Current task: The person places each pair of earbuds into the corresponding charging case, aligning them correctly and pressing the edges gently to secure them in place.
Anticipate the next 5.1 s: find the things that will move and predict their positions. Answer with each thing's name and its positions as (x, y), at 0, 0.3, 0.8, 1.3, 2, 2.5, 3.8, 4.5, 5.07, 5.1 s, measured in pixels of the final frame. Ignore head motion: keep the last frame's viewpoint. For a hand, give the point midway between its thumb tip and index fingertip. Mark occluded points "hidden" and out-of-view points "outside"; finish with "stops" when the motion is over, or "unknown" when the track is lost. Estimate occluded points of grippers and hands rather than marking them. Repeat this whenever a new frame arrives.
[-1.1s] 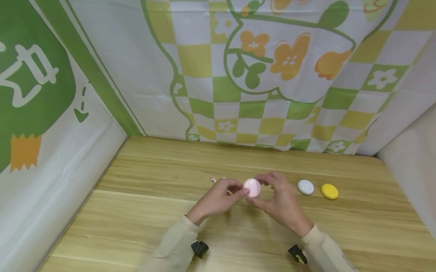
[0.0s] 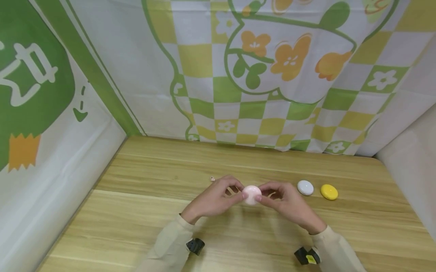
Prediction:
left hand: (240, 192) (240, 190) (240, 189) (240, 190) (242, 188) (241, 184) (208, 174) (209, 179) stops

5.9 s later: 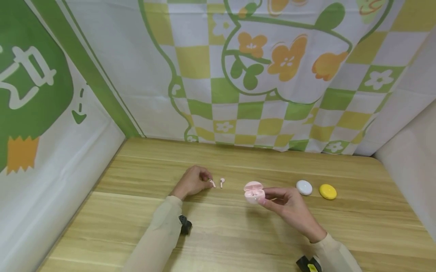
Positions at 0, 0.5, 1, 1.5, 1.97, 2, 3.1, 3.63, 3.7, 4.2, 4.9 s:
pink earbud: (212, 182) (217, 178) (231, 176) (244, 181) (247, 183) (247, 183) (250, 186) stops
left hand: (207, 181) (212, 177) (225, 174) (238, 180) (241, 182) (241, 182) (233, 177) (220, 175) (219, 176) (217, 180) (217, 182)

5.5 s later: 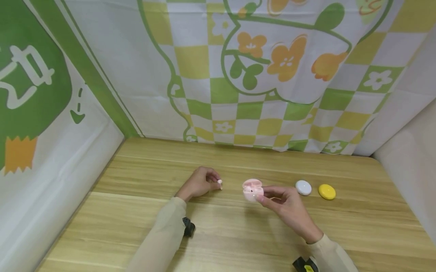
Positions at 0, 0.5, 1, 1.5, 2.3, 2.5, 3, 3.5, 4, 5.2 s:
pink earbud: (220, 183) (228, 175) (247, 179) (253, 185) (255, 188) (255, 189) (256, 188) (255, 188) hidden hidden
left hand: (215, 182) (223, 174) (240, 180) (247, 184) (246, 184) (242, 180) (239, 177) (239, 181) (242, 185) (243, 188)

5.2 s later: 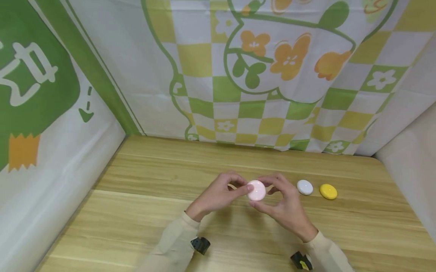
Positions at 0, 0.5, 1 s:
pink charging case: (256, 190) (268, 183) hidden
left hand: (245, 187) (233, 177) unknown
right hand: (248, 190) (259, 183) unknown

